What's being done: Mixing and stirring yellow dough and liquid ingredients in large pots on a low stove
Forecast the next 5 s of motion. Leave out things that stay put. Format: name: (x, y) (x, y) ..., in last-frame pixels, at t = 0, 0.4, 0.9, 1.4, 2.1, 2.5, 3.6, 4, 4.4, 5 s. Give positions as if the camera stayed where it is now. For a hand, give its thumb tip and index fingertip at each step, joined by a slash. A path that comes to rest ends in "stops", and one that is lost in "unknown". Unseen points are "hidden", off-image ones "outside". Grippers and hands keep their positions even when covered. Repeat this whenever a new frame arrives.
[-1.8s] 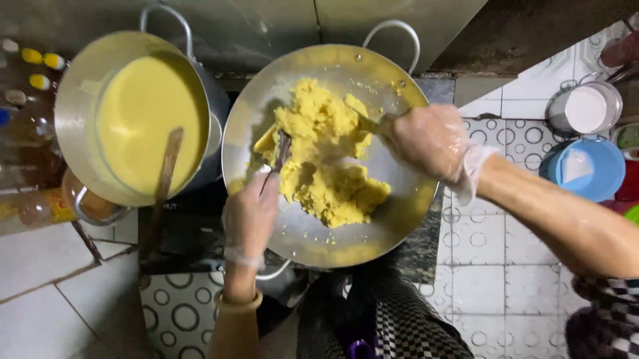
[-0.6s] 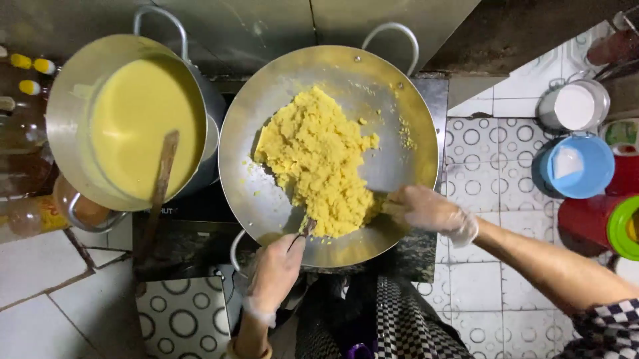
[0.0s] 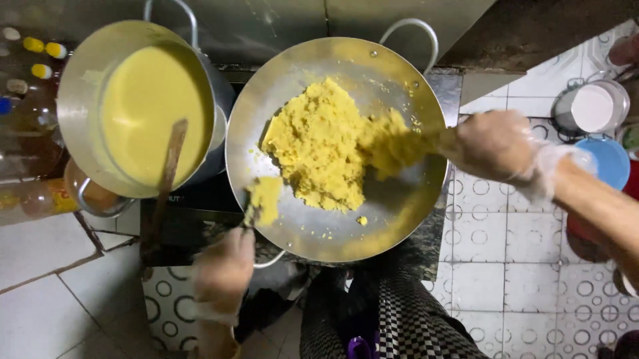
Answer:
yellow crumbly dough: (321, 147) (329, 153) (320, 143) (324, 153) (329, 149) (334, 144) (333, 160) (338, 160) (330, 151) (324, 159)
dark-looking metal spoon: (254, 212) (306, 215) (302, 178) (320, 191) (320, 206) (284, 208) (319, 201) (310, 221) (285, 156) (287, 160)
long silver metal spoon: (414, 143) (399, 190) (352, 136) (363, 147) (365, 193) (390, 172) (388, 187) (392, 181) (357, 139) (331, 112)
left hand: (266, 232)/(262, 236) (299, 228)/(299, 228) (303, 200)/(299, 205) (311, 218)/(312, 214) (312, 230)/(309, 226) (275, 237)/(277, 228) (326, 220)/(316, 222) (302, 248)/(298, 239) (292, 174)/(288, 176) (292, 183)/(286, 184)
right hand: (435, 154)/(458, 159) (408, 203)/(413, 212) (380, 159)/(380, 161) (410, 172)/(400, 164) (406, 217)/(383, 204) (427, 193)/(433, 197) (406, 197)/(389, 182) (442, 206)/(436, 195) (380, 148)/(381, 144) (360, 137)/(362, 132)

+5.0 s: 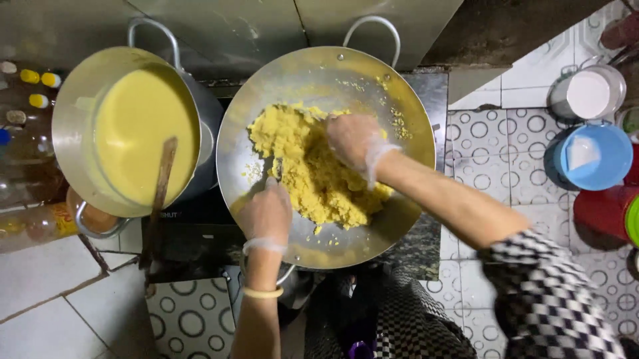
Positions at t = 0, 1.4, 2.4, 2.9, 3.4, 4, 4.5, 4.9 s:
yellow crumbly dough: (315, 167) (334, 161) stops
dark-looking metal spoon: (278, 170) (310, 209) stops
long silver metal spoon: (319, 120) (364, 183) (382, 184) stops
long wooden spatula: (160, 194) (160, 194) (160, 194) (160, 194) (160, 194) (83, 204) (132, 172) (85, 209)
left hand: (283, 192)/(278, 194) (301, 290)/(288, 266) outside outside (191, 293)/(163, 297) (192, 288)/(169, 296) (183, 293)/(178, 295) (193, 287)/(170, 293)
right hand: (349, 142)/(351, 138) (385, 210)/(387, 174) (342, 305)/(321, 286) (164, 331)/(139, 326) (166, 253)/(122, 234) (59, 268)/(72, 200) (104, 209)/(109, 194) (76, 251)/(76, 250)

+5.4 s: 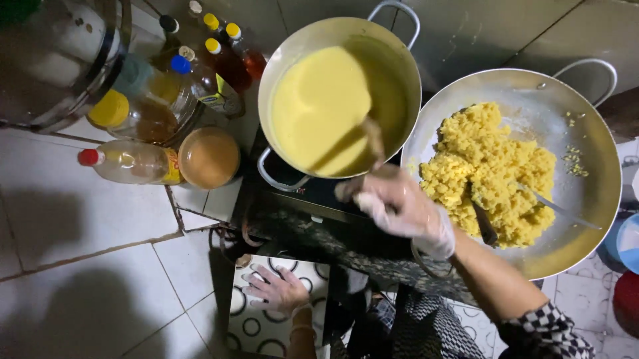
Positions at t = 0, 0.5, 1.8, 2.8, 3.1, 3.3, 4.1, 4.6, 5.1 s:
long wooden spatula: (375, 152) (373, 150) (369, 133) (375, 146) (348, 126) (361, 155) (368, 133) (367, 148) (359, 153)
right hand: (359, 203)/(345, 205) (356, 202)/(340, 203) (335, 184)/(344, 195) (343, 197)/(361, 209) (321, 179)/(330, 185) (321, 220)/(331, 224) (328, 192)/(347, 199) (325, 223)/(339, 221) (322, 238)/(329, 235)

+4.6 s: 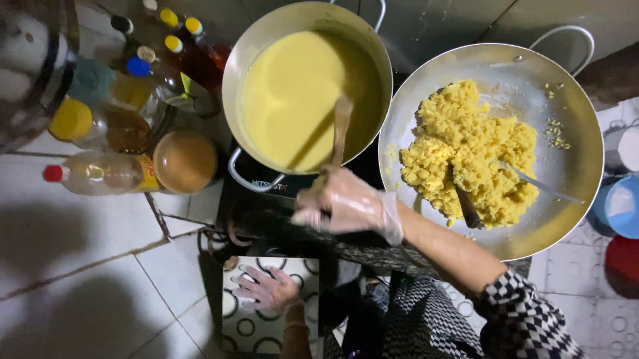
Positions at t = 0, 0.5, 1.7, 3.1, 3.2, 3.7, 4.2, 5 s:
long wooden spatula: (339, 140) (331, 146) (319, 138) (329, 134) (339, 126) (334, 128) (336, 138) (338, 128)
right hand: (297, 223)/(317, 218) (296, 239)/(307, 233) (294, 210)/(305, 209) (295, 212)/(306, 209) (299, 208)/(310, 203) (294, 212)/(309, 208) (299, 229)/(310, 221) (301, 209)/(315, 204)

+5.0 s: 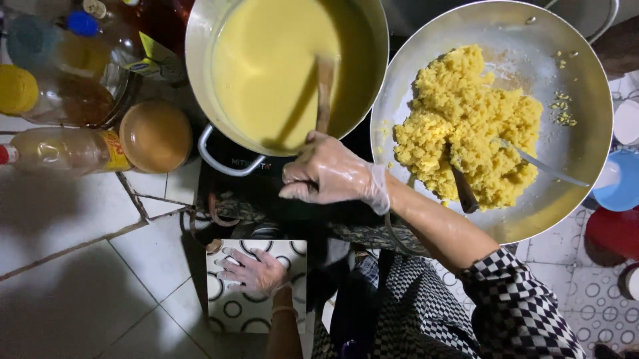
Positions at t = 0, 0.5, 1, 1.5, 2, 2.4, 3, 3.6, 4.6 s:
long wooden spatula: (323, 103) (319, 102) (317, 109) (319, 110) (303, 135) (296, 136) (290, 90) (294, 139) (282, 145)
right hand: (280, 198)/(297, 190) (281, 201)/(297, 192) (278, 214)/(295, 204) (278, 218)/(302, 208) (278, 243)/(300, 233) (272, 238)/(290, 235) (258, 173)/(272, 175) (271, 245)/(286, 244) (267, 246)/(283, 237)

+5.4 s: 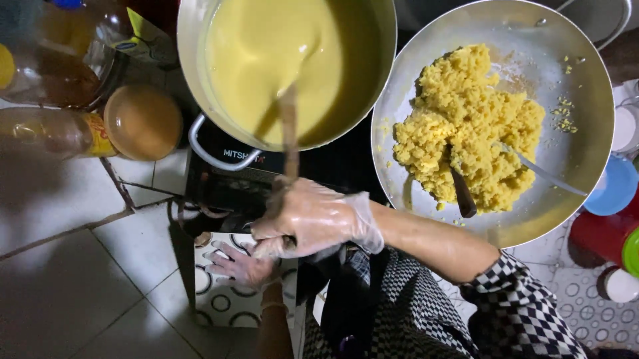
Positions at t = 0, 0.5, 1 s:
long wooden spatula: (291, 140) (276, 128) (274, 117)
right hand: (257, 260)/(275, 244) (252, 233)/(273, 219) (257, 213)/(266, 207)

